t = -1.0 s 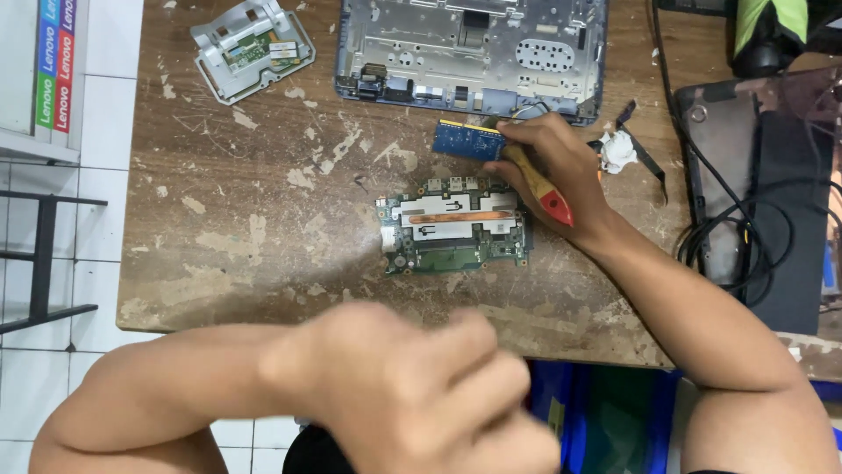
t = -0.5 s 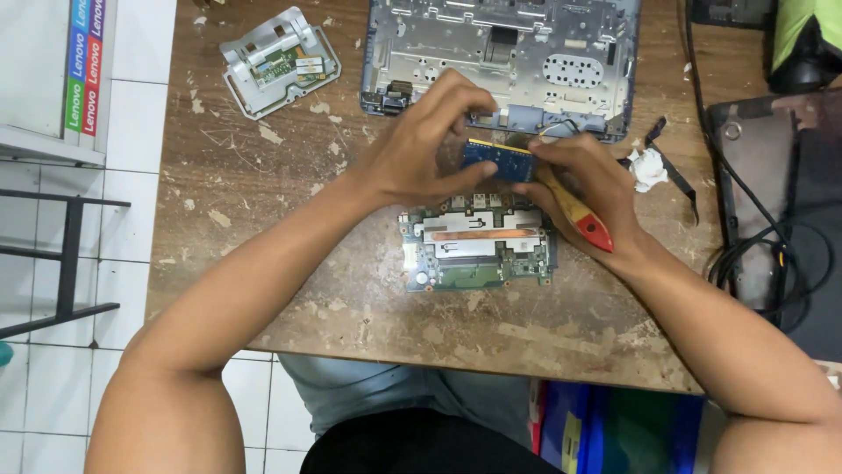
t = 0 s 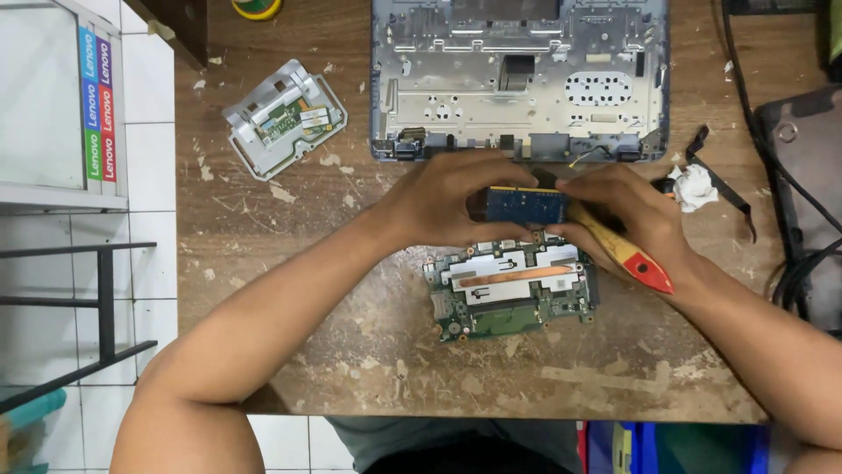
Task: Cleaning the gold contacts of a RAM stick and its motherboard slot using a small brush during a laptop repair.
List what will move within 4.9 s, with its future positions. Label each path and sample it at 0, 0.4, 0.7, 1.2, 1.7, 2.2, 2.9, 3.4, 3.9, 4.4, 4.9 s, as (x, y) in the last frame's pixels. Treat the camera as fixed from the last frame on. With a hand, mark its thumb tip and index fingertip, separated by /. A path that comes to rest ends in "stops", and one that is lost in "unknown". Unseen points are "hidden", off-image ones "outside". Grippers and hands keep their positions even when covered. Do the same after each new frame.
blue RAM stick: (525, 205) (521, 198) (521, 200) (525, 201) (527, 219) (524, 223) (524, 248) (525, 249) (526, 221) (524, 205) (521, 212)
wooden brush with red-tipped handle: (616, 244) (628, 236) (681, 228) (681, 250) (659, 275) (637, 250) (652, 254) (656, 228) (672, 267) (687, 254) (678, 251)
left hand: (529, 236)/(539, 186) (521, 221)/(531, 184) (522, 222)/(531, 188) (526, 224)/(544, 183) (526, 236)/(541, 197) (523, 246)/(535, 208) (518, 263)/(538, 233) (517, 264)/(535, 232) (525, 245)/(537, 204) (524, 219)/(540, 193) (518, 217)/(540, 198)
right hand: (555, 219)/(560, 184) (574, 208)/(591, 185) (626, 187)/(625, 158) (597, 227)/(616, 221) (570, 275)/(582, 243) (566, 286)/(574, 240) (571, 291)/(577, 254) (578, 252)/(593, 228) (570, 281)/(591, 250) (585, 248)/(614, 222) (587, 232)/(617, 212)

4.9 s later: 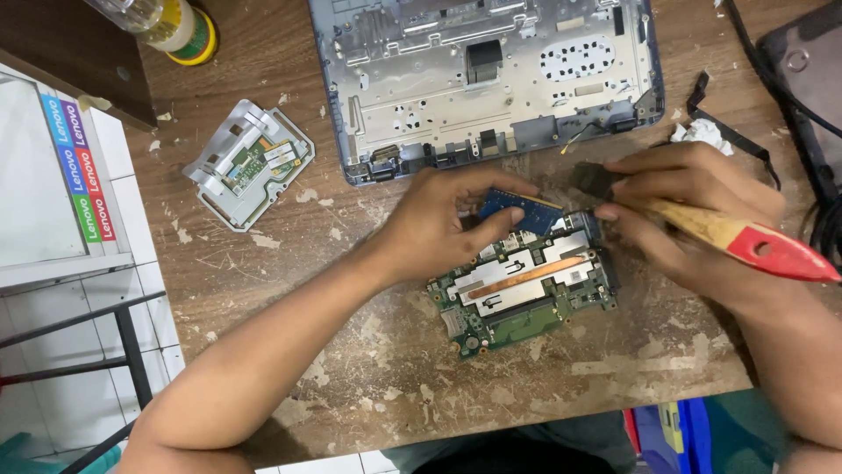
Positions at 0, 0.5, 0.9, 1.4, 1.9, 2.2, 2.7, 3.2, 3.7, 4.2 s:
blue RAM stick: (520, 212) (517, 214) (519, 206) (520, 214) (516, 219) (522, 213) (529, 217) (534, 221) stops
wooden brush with red-tipped handle: (701, 224) (690, 229) (696, 258) (698, 229) (675, 260) (699, 252) (656, 265) (653, 279) (685, 251) (686, 223)
right hand: (595, 219)/(624, 193) (591, 230)/(613, 202) (585, 263)/(610, 230) (589, 217)/(620, 197) (570, 259)/(591, 231) (590, 248)/(612, 220) (567, 271)/(580, 238) (564, 287)/(570, 256) (590, 254)/(609, 227) (591, 213)/(612, 200)

